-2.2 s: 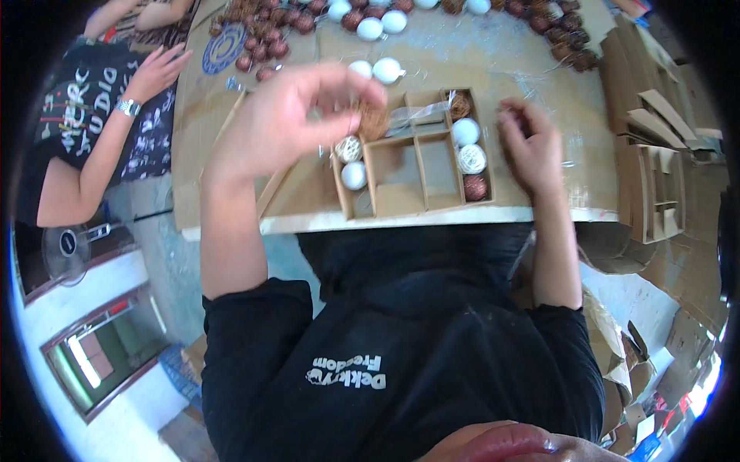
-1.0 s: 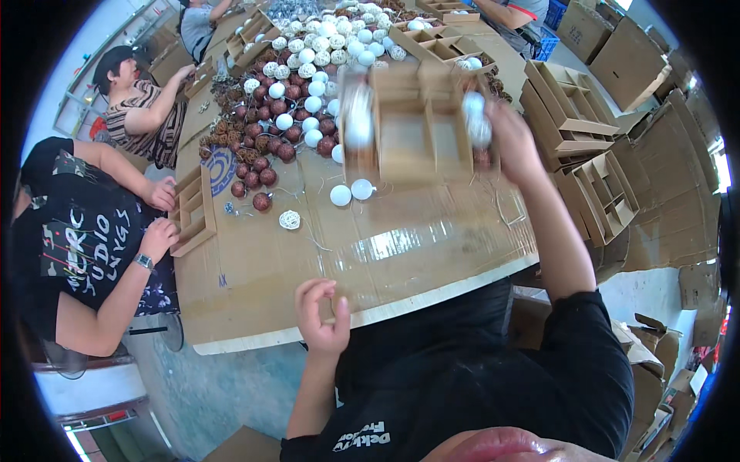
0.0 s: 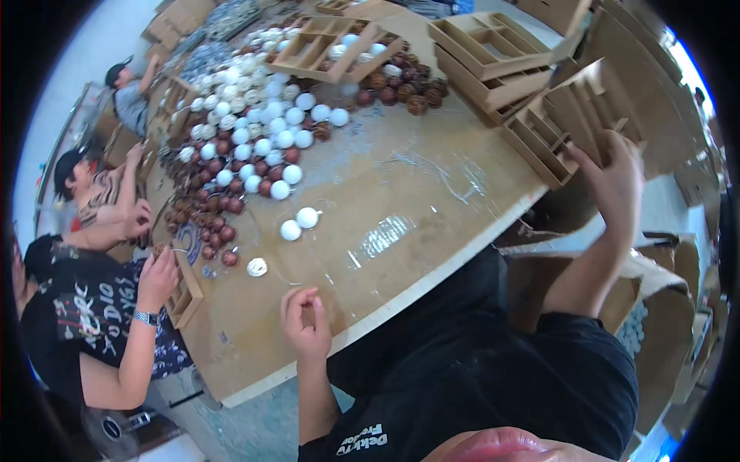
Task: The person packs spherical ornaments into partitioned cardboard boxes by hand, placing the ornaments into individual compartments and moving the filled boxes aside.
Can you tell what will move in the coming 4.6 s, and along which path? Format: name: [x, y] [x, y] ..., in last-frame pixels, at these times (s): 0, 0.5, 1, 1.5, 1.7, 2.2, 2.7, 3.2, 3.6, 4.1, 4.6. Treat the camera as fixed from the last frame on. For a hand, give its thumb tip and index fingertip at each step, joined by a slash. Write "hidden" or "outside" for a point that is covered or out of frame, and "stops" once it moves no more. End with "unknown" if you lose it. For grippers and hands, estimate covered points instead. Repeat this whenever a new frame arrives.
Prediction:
partitioned cardboard box: [595, 115] [356, 271] [375, 262] [364, 257] stops
dark red glitter ball: [230, 258] [230, 258] [230, 258] [230, 258] [230, 258] [218, 259] [311, 265] [310, 261] [309, 258] [306, 254] [320, 251]
dark red glitter ball: hidden hidden hidden hidden hidden [359, 200] [406, 227] [420, 253] [418, 249] [416, 243] [416, 243]
smooth white ball: hidden hidden hidden hidden hidden [356, 226] [381, 247] [381, 247] [384, 248] [354, 190] [347, 182]
left hand: [314, 300]/[310, 292] [388, 326]/[376, 296] [423, 297]/[406, 295] [392, 285]/[376, 263] [290, 219]/[278, 212] [236, 259]/[222, 250] [325, 276]/[312, 254] [323, 265]/[306, 248] [325, 263]/[309, 250] [320, 253]/[305, 246] [331, 251]/[317, 247]
right hand: [573, 153]/[597, 131] [405, 261]/[378, 248] [343, 208]/[331, 214] [282, 169]/[281, 157] [280, 172]/[274, 157] [382, 207]/[367, 184] [424, 238]/[409, 217] [428, 253]/[418, 239] [391, 258]/[386, 236] [358, 205]/[353, 180] [246, 97]/[240, 86]

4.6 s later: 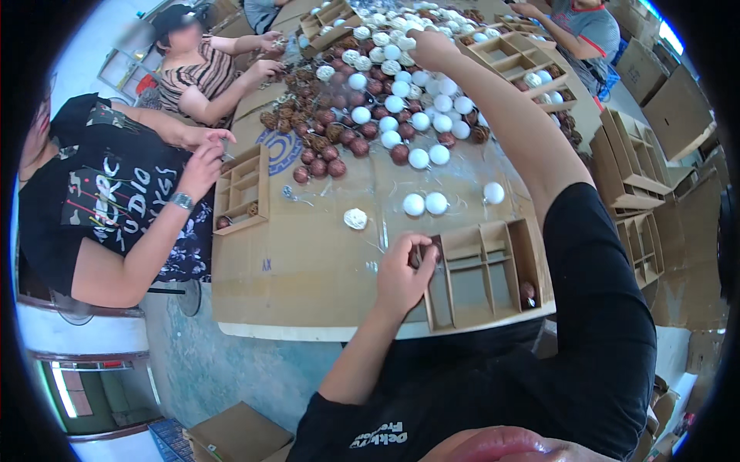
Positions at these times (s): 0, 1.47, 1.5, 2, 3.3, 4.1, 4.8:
dark red glitter ball: [431, 251] hidden hidden [419, 259] stops
white wicker ball: hidden [536, 263] [533, 267] [521, 271] stops
left hand: [435, 253]/[422, 241] [430, 281]/[432, 264] [428, 281]/[431, 265] [437, 299]/[433, 272] [435, 287]/[429, 262] [429, 269]/[423, 272] [428, 298]/[428, 273]
right hand: [409, 53]/[407, 39] [528, 267]/[533, 246] [527, 270]/[530, 249] [520, 272]/[515, 255] stops

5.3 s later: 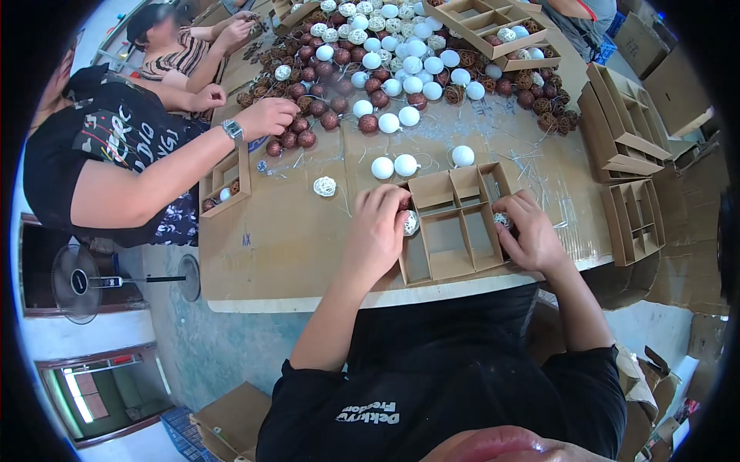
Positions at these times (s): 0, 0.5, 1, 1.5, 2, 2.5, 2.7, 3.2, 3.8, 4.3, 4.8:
smooth white ball: [383, 167] [383, 167] [383, 167] [383, 167] [384, 164] [400, 242] [406, 249] [407, 245] [407, 244] [400, 241] [400, 241]
smooth white ball: hidden hidden hidden [404, 86] [490, 174] [491, 193] [489, 192] [489, 197] [481, 190] [486, 192] [486, 192]
left hand: [406, 217]/[405, 195] [408, 232]/[405, 186] [374, 206]/[366, 191] [373, 197]/[368, 193] [392, 169]/[376, 155] [401, 253]/[401, 226] [411, 261]/[407, 237] [419, 255]/[408, 237] [411, 259]/[410, 238] [350, 240]/[349, 230] [357, 237]/[357, 232]
right hand: [501, 228]/[499, 212] [494, 228]/[498, 211] [401, 64]/[405, 37] [398, 92]/[404, 75] [468, 181]/[486, 142] [486, 185]/[486, 170] [484, 184]/[491, 176] [485, 181]/[491, 177] [485, 169]/[495, 166] [414, 68]/[426, 52] [411, 88]/[417, 75]

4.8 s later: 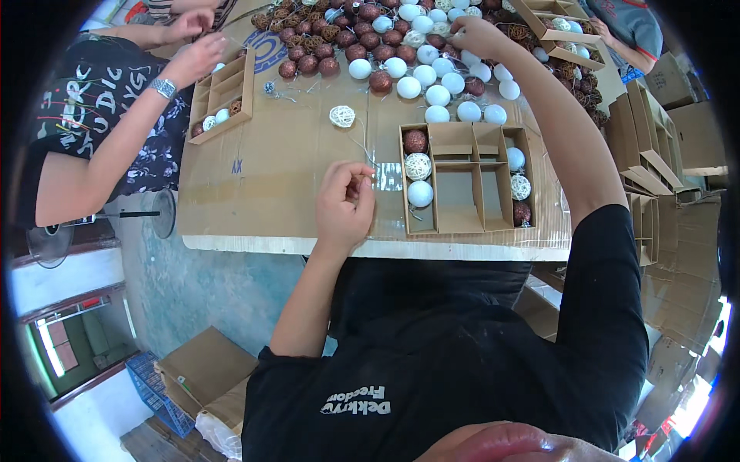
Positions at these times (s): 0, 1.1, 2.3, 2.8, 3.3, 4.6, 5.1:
brown rattan ball: hidden hidden [459, 192] [406, 203] [409, 218] [416, 214] [421, 214]
brown rattan ball: hidden hidden [541, 118] [537, 120] [507, 140] [514, 147] [511, 148]
left hand: [365, 179]/[368, 173] [363, 178]/[366, 171] [461, 202]/[468, 177] [406, 215]/[416, 191] [415, 229]/[414, 208] [419, 233]/[410, 216] [428, 230]/[425, 211]
right hand: [445, 40]/[453, 30] [576, 118]/[594, 110] [525, 126]/[538, 106] [537, 132]/[540, 113] [516, 147]/[510, 133] [512, 151]/[512, 138] [518, 149]/[517, 137]

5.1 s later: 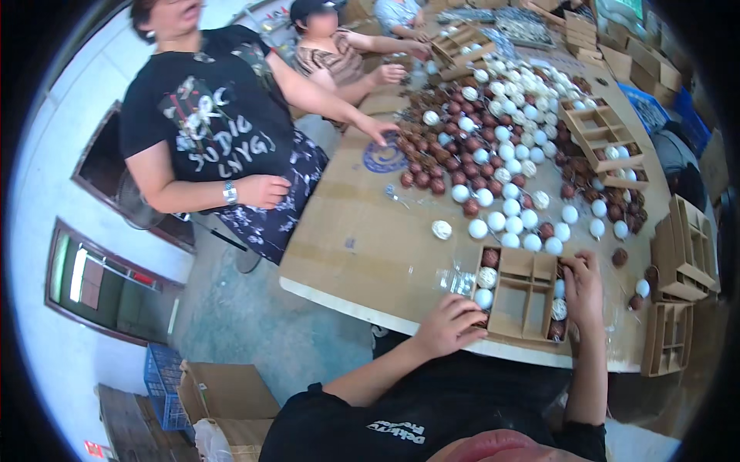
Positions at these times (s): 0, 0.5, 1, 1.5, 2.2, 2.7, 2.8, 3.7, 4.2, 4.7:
partitioned cardboard box: [523, 295] [522, 296] [587, 187] [614, 131] [619, 143] stops
partitioned cardboard box: [668, 338] [668, 338] [668, 338] [668, 338] [665, 342] [534, 326] [510, 315] [505, 307] stops
dark red glitter ball: [490, 259] [490, 259] [561, 153] hidden hidden hidden hidden hidden hidden hidden
white wicker ball: [487, 277] [487, 277] [549, 168] hidden hidden hidden hidden hidden hidden hidden
smooth white ball: [483, 298] [483, 298] [541, 183] hidden hidden hidden hidden hidden hidden hidden
left hand: [483, 334]/[483, 317] [479, 329]/[477, 312] [466, 307]/[467, 286] [466, 302]/[469, 281] [459, 299]/[464, 279] [481, 328]/[486, 308] [489, 355]/[500, 327] [473, 360]/[487, 356] [287, 368]/[197, 302] [322, 287]/[283, 230]
right hand: [567, 270]/[568, 260] [568, 304]/[570, 294] [602, 248]/[606, 231] [616, 161]/[634, 174] [670, 336]/[669, 339] [550, 339]/[550, 332] [517, 335]/[520, 330] [635, 265]/[654, 261] [591, 223]/[599, 195] [593, 266]/[597, 248]

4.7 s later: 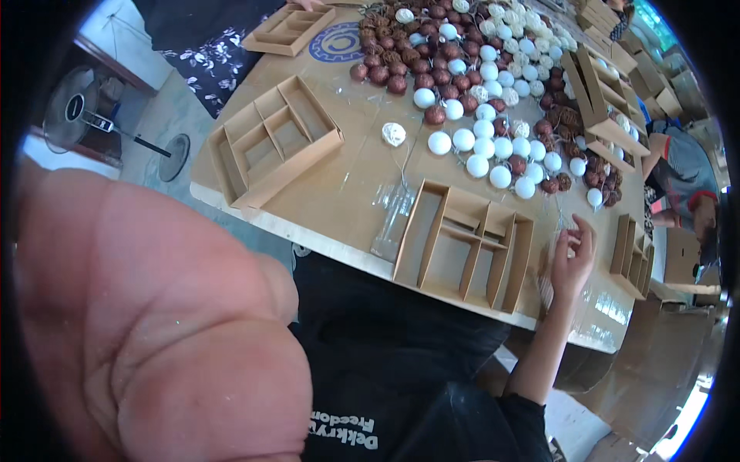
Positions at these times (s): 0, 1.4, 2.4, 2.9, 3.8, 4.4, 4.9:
dark red glitter ball: hidden [513, 199] [483, 221] [492, 195] [456, 206] stops
dark red glitter ball: hidden [554, 268] [503, 295] stops
white wicker ball: [393, 134] [393, 134] [393, 134] [393, 134] [392, 134] [430, 217] [439, 201]
white wicker ball: hidden hidden hidden hidden hidden [553, 157] [514, 269]
left hand: [216, 223]/[147, 91] [418, 180]/[444, 155] [428, 216]/[440, 198] [438, 201]/[445, 178] [395, 141]/[395, 118] [421, 223]/[430, 209] [427, 213]/[437, 191]
right hand: [565, 232]/[574, 216] [533, 263]/[553, 261] [492, 298]/[509, 276] [493, 298]/[504, 285] [515, 251]/[520, 245] [543, 155]/[560, 144] [510, 271]/[521, 255]

